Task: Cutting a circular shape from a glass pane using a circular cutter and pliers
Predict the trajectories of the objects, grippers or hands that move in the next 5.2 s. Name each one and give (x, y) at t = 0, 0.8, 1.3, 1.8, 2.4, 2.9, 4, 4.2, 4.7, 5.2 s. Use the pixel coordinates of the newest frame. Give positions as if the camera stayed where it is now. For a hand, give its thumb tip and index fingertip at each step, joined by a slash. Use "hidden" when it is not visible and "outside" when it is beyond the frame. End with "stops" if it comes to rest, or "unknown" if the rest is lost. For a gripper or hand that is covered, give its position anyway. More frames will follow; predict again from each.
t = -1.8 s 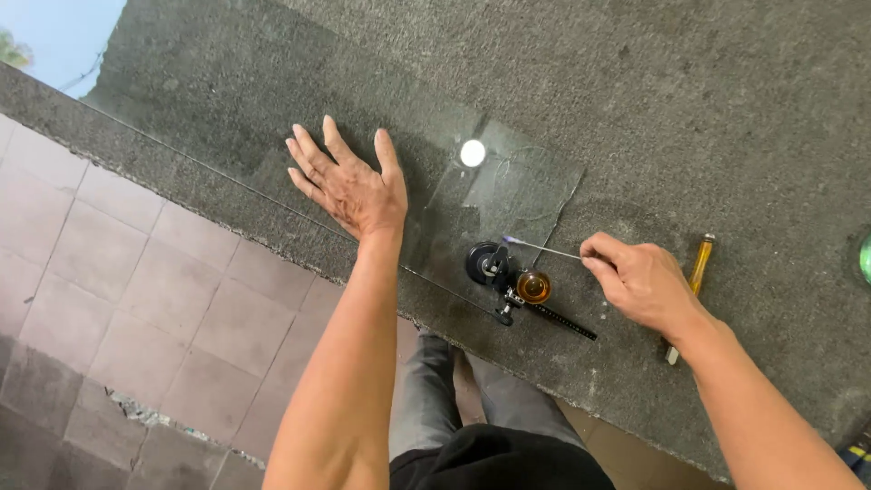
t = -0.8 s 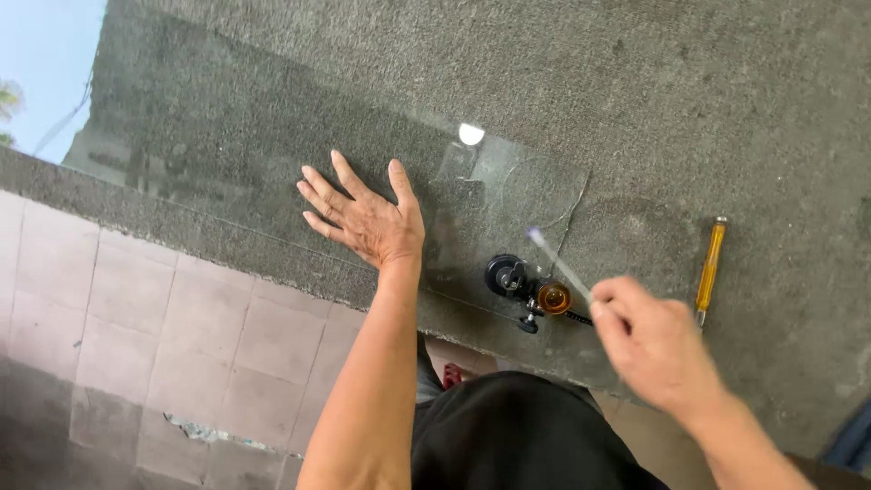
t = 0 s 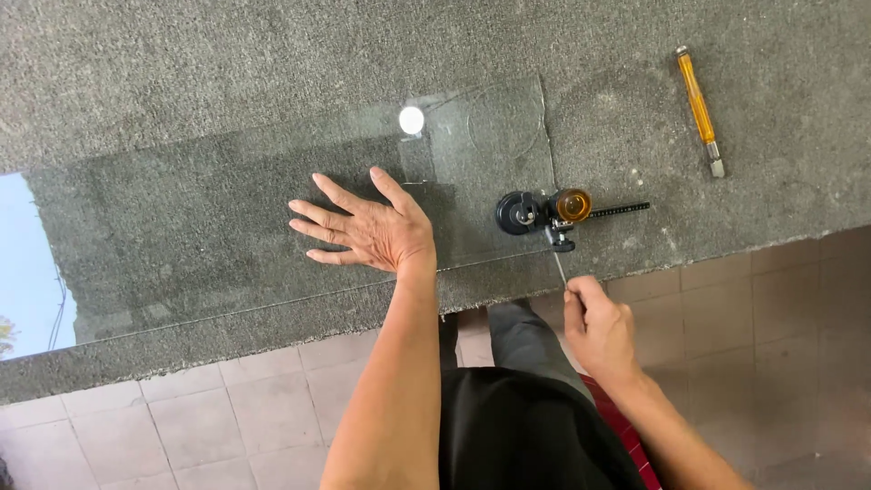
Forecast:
thin metal swab with purple tip: (558, 263) (578, 133) (570, 112) stops
black circular glass cutter with suction cup and orange knob: (555, 214) (555, 214) (555, 214) (547, 242) (549, 236) (539, 257) (475, 260) (498, 230) (543, 178) (564, 196)
left hand: (376, 172)/(316, 179) (382, 167)/(320, 174) (386, 164)/(327, 170) (377, 173)/(338, 164) (374, 172)/(332, 166) (384, 170)/(327, 172) (287, 176)/(221, 176) (288, 176)/(221, 176) stops
right hand: (572, 297)/(569, 295) (621, 143)/(623, 148) (627, 144)/(628, 126) (628, 223)/(632, 215) (630, 209)/(631, 207) (591, 286)/(595, 284) (491, 269)/(449, 222) (468, 243)/(454, 171) (547, 154)/(603, 99) (578, 189)/(643, 171)

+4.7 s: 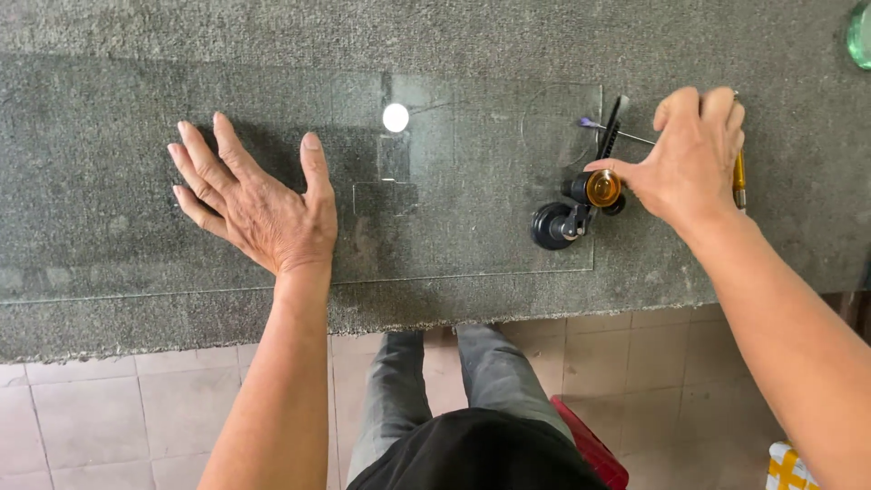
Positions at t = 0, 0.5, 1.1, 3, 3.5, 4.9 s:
black circular glass cutter with suction cup and orange knob: (585, 199) (599, 222) (593, 235) hidden hidden (765, 32)
yellow pen-style glass cutter: (739, 166) (739, 166) (739, 166) hidden hidden (617, 273)
left hand: (310, 136)/(217, 117) (318, 136)/(223, 113) (325, 146)/(232, 120) (787, 230)/(749, 211) (789, 358)/(749, 321) (398, 147)/(329, 125)
right hand: (590, 174)/(666, 127) (615, 217)/(681, 210) (615, 238)/(667, 247) unknown

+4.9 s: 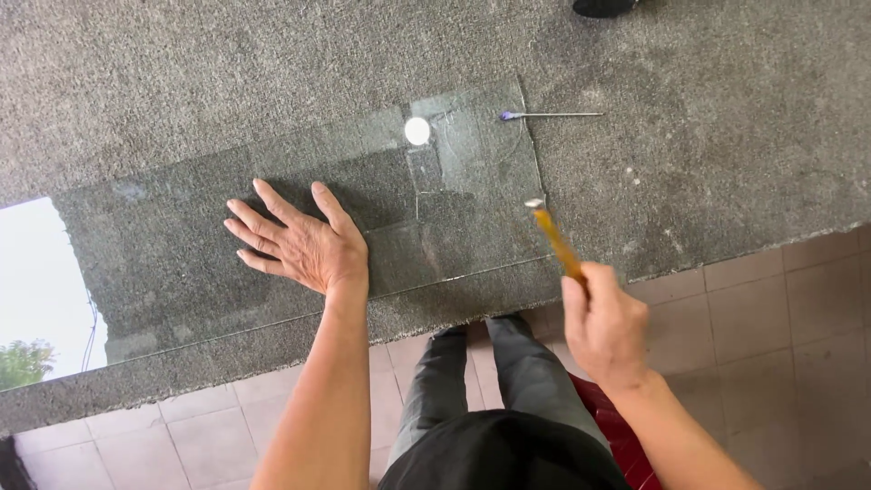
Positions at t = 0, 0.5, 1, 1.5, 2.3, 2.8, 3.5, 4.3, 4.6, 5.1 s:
yellow pen-style glass cutter: (562, 253) (606, 250) (540, 288) (507, 289) (490, 290) (492, 288) (511, 228) (440, 114) (446, 124) (450, 144)
right hand: (571, 279)/(573, 278) (586, 274)/(597, 272) (513, 276)/(510, 275) (490, 271)/(494, 268) (484, 273)/(488, 275) (487, 263)/(495, 275) (501, 210)/(504, 222) (448, 102)/(449, 107) (455, 111)/(459, 117) (463, 134)/(467, 141)

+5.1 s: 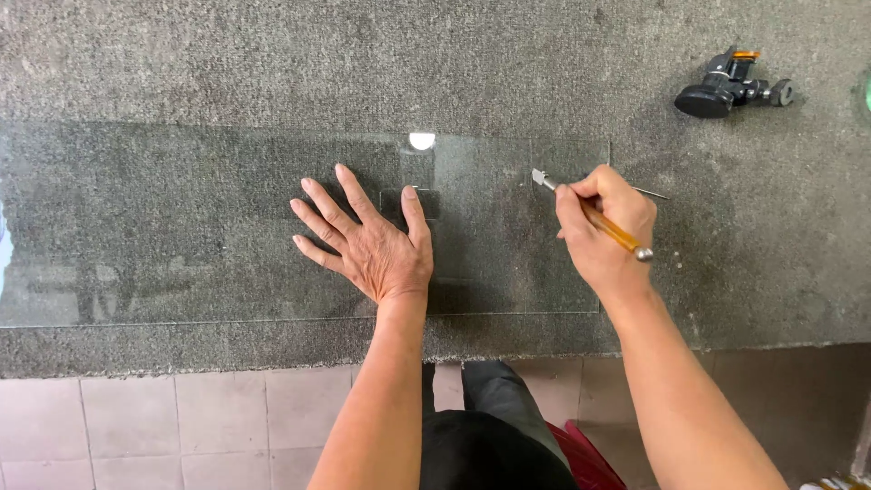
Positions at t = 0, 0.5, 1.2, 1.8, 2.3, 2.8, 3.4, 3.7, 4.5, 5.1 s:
thin metal swab with purple tip: (645, 192) (645, 192) (645, 192) (645, 192) (644, 197) outside outside stops
yellow pen-style glass cutter: (593, 215) (588, 244) (577, 291) (686, 329) (630, 194) outside (654, 307) (644, 316) (576, 339) (577, 343)
long glass pane: (272, 226) (272, 226) (272, 226) (272, 226) (272, 226) (272, 226) (272, 226) (202, 231) (207, 206) (213, 208)
left hand: (408, 192)/(337, 168) (410, 190)/(338, 169) (408, 191)/(336, 167) (408, 213)/(335, 188) (444, 341)/(442, 332) (404, 303)/(427, 333) (441, 298)/(444, 320) (443, 290)/(448, 316) (441, 268)/(471, 280) (441, 277)/(473, 286)
right hand: (568, 194)/(571, 202) (562, 216)/(564, 227) (555, 262)/(560, 270) (648, 310)/(638, 307) (626, 202)/(634, 197) (864, 146)/(866, 156) (630, 304)/(617, 305) (610, 304)/(607, 304) (572, 336)/(561, 348) (570, 340)/(560, 345)

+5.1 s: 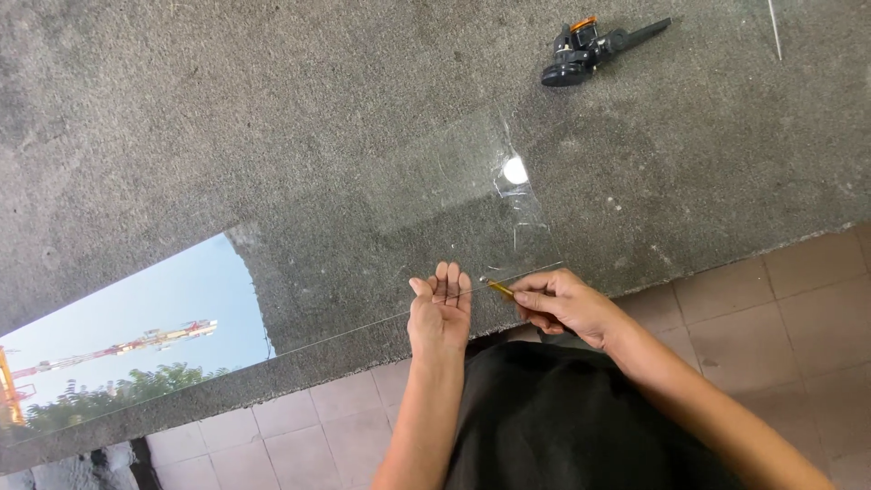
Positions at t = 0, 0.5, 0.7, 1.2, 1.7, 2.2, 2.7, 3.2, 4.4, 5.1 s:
yellow pen-style glass cutter: (521, 298) (532, 289) (532, 286) (557, 313) (535, 256) (521, 241) (506, 209) (499, 179) (541, 189) (671, 190)
long glass pane: (265, 283) (276, 289) (278, 289) (262, 305) (278, 310) (294, 295) (298, 290) (295, 289) (276, 280) (391, 291)
left hand: (411, 281)/(433, 280) (410, 290)/(433, 291) (412, 290)/(433, 291) (410, 303)/(433, 305) (416, 320)/(440, 319) (416, 316)/(441, 316) (416, 321)/(440, 319) (417, 321)/(440, 320) (420, 309)/(442, 308) (498, 304)/(503, 322)
right hand: (513, 297)/(508, 304) (500, 276)/(496, 297) (494, 270)/(497, 301) (536, 322)/(533, 329) (534, 260)/(516, 261) (523, 242)/(500, 245) (505, 211)/(484, 213) (495, 180)/(479, 181) (509, 225)/(492, 219) (633, 203)/(618, 204)

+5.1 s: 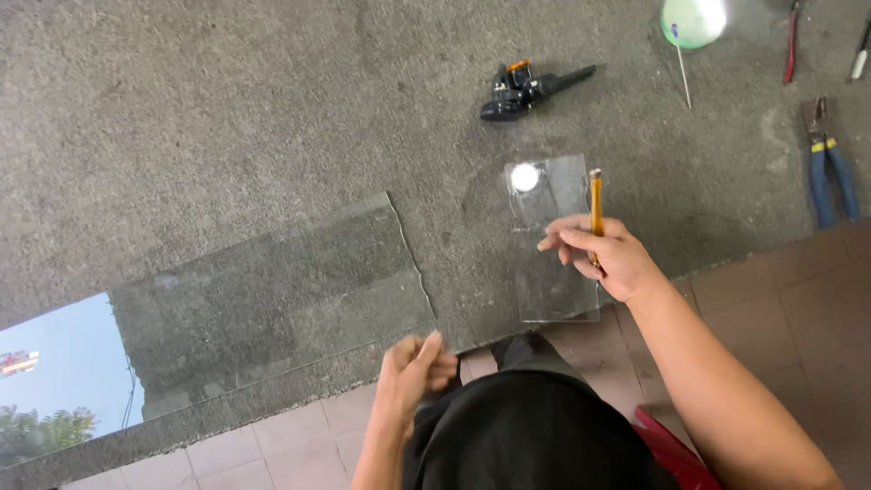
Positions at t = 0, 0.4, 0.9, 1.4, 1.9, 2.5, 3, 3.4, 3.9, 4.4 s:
yellow pen-style glass cutter: (596, 225) (586, 239) (657, 205) (611, 222) (588, 228) (579, 234) (604, 243) (662, 233) (631, 245) (624, 240)
small glass piece with scored circle: (553, 240) (534, 238) (522, 221) (519, 219) (515, 222) (517, 222) (515, 222) (519, 217) (570, 197) (571, 217)
left hand: (437, 334)/(441, 353) (507, 285)/(510, 278) (488, 273)/(490, 299) (497, 294)/(492, 306) (497, 291)/(491, 306) (495, 291)/(488, 300) (498, 282)/(484, 293) (509, 245)/(487, 263) (521, 254)/(514, 256) (526, 250)/(519, 254)
right hand: (563, 236)/(550, 236) (552, 227)/(544, 222) (632, 209)/(622, 221) (580, 234)/(574, 229) (554, 230)/(562, 230) (548, 234)/(564, 235) (574, 245)/(590, 245) (635, 230)/(633, 250) (621, 246)/(620, 251) (630, 243)/(619, 245)

